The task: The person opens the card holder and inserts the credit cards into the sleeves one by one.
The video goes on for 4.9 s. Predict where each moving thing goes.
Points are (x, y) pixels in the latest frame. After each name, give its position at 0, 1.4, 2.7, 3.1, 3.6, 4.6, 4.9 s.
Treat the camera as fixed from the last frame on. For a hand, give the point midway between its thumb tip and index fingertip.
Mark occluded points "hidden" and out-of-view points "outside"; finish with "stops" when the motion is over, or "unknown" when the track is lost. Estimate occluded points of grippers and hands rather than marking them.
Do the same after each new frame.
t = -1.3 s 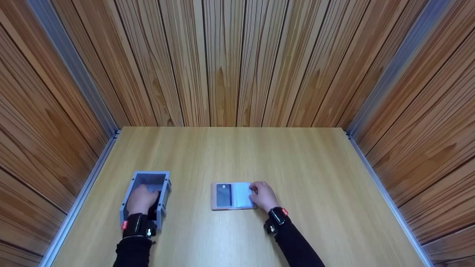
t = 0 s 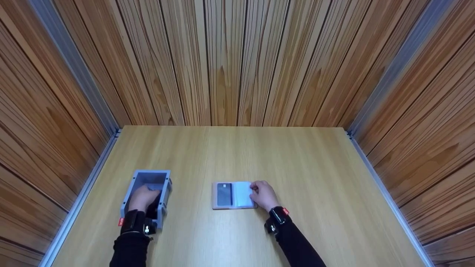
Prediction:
black credit card with chip: hidden (156, 196) (149, 177) (169, 173) (189, 175) (219, 191) (226, 193)
left hand: (160, 192) (158, 195) (146, 174) (166, 170) (187, 173) (218, 187) (225, 192)

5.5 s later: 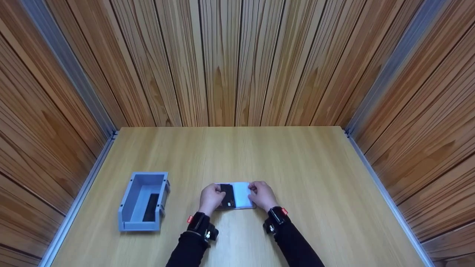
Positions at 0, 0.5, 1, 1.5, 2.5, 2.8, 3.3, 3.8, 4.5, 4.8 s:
black credit card with chip: (228, 196) (229, 195) (230, 194) (232, 194) (239, 194) stops
left hand: (226, 193) (226, 193) (227, 192) (230, 192) (238, 191) (238, 192) (234, 190) (223, 187) (218, 192) (217, 192)

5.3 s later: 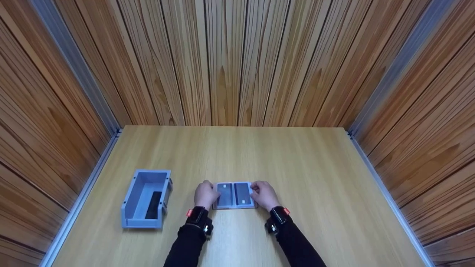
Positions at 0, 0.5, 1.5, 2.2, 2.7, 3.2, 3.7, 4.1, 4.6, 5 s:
black credit card with chip: (243, 194) (243, 194) (243, 194) (243, 194) (242, 192) (237, 192) (226, 194) stops
right hand: (255, 191) (254, 189) (250, 185) (251, 184) (248, 179) (241, 179) (237, 189) (235, 194) stops

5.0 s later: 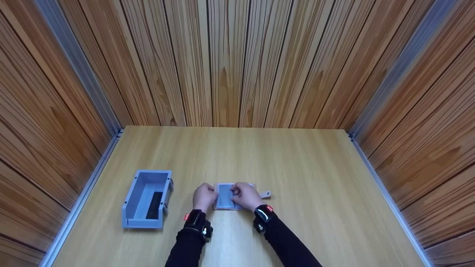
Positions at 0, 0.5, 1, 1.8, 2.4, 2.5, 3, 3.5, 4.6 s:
left hand: (218, 193) (218, 193) (218, 193) (217, 194) (204, 184) (198, 182) (172, 179) (153, 187) (160, 199)
right hand: (236, 195) (236, 196) (241, 194) (246, 194) stops

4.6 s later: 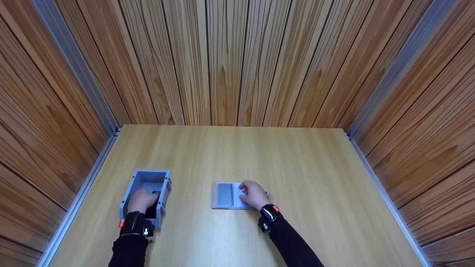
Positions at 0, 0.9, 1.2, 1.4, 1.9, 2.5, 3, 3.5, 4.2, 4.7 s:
plain black credit card: (153, 205) (153, 205) (153, 205) (152, 206) (152, 205) (154, 199) (154, 195) (150, 186) (154, 176) (174, 177)
left hand: (158, 199) (158, 198) (158, 198) (157, 199) (156, 198) (154, 200) (152, 195) (148, 185) (151, 173) (171, 174)

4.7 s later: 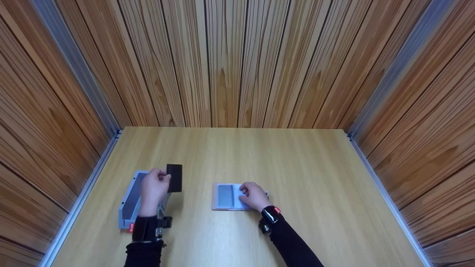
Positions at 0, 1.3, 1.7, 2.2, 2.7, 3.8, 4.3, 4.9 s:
plain black credit card: (174, 178) (225, 187) (228, 189) (231, 189) (234, 190) (243, 195) stops
left hand: (171, 176) (222, 185) (226, 186) (228, 188) (224, 187) (216, 194) (217, 197) (218, 198)
right hand: (244, 194) (242, 182) (241, 184) (241, 185) (244, 185) (252, 191) stops

